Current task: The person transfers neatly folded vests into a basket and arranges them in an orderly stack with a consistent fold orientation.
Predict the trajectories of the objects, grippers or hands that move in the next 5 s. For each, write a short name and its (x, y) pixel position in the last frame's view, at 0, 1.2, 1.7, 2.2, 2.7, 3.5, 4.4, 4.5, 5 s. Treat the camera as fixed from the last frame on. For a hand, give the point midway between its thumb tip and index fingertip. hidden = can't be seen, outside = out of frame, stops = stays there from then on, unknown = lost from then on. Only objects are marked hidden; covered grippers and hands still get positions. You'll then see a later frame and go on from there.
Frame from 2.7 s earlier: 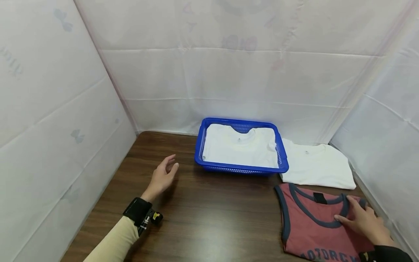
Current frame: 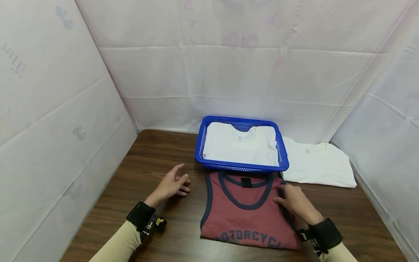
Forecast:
red vest with dark trim: (248, 211) (239, 210) stops
left hand: (180, 170) (193, 174) (200, 174) (205, 179) (205, 181) (203, 179) (206, 187) stops
right hand: (272, 196) (263, 193) (263, 193) (265, 192) (261, 188) (258, 187) (258, 194) stops

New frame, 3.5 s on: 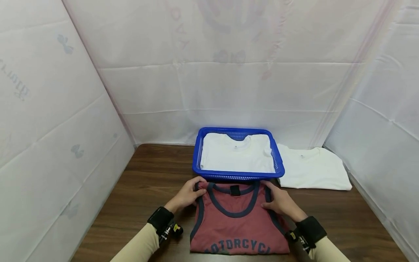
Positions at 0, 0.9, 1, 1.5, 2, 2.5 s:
left hand: (201, 189) (205, 197) (205, 198) stops
right hand: (256, 194) (257, 201) (256, 201) (257, 201) (260, 201) (265, 200)

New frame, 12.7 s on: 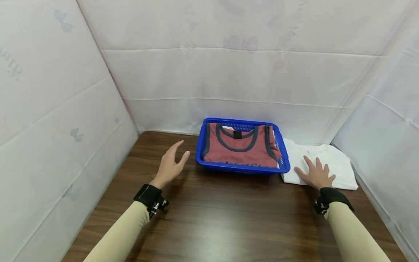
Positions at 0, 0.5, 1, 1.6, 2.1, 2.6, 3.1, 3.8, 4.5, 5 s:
folded white vest: (318, 165) (318, 166) (319, 166) (319, 172) (321, 182) (322, 191) (324, 202) (327, 213) stops
right hand: (296, 162) (296, 166) (296, 167) (297, 176) (298, 186) (299, 194) (301, 205) (307, 214) (345, 195) (340, 201)

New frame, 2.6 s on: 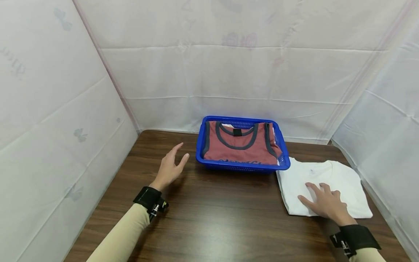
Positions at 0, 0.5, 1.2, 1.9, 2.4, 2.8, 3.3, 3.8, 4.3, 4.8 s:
folded white vest: (323, 188) (325, 198) (327, 209) (327, 210) (326, 211) (321, 211) (312, 212) (306, 213) (289, 213) (271, 212)
right hand: (300, 191) (302, 202) (308, 211) (345, 191) (340, 197) (337, 200) (327, 202) (322, 205) (307, 205) (289, 204)

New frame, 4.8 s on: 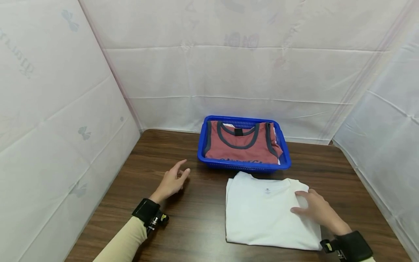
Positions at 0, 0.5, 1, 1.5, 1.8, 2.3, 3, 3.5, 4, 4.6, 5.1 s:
folded white vest: (271, 211) (257, 210) (250, 208) (247, 206) (246, 206) (246, 206) (245, 206) (242, 204) (243, 204) (245, 204) (248, 200)
left hand: (183, 165) (187, 169) (195, 177) (203, 179) (207, 181) (211, 186) (208, 190) stops
right hand: (290, 203) (276, 201) (268, 199) (265, 197) (264, 196) (263, 196) (262, 195) (262, 197) (265, 197) (274, 198) (279, 196)

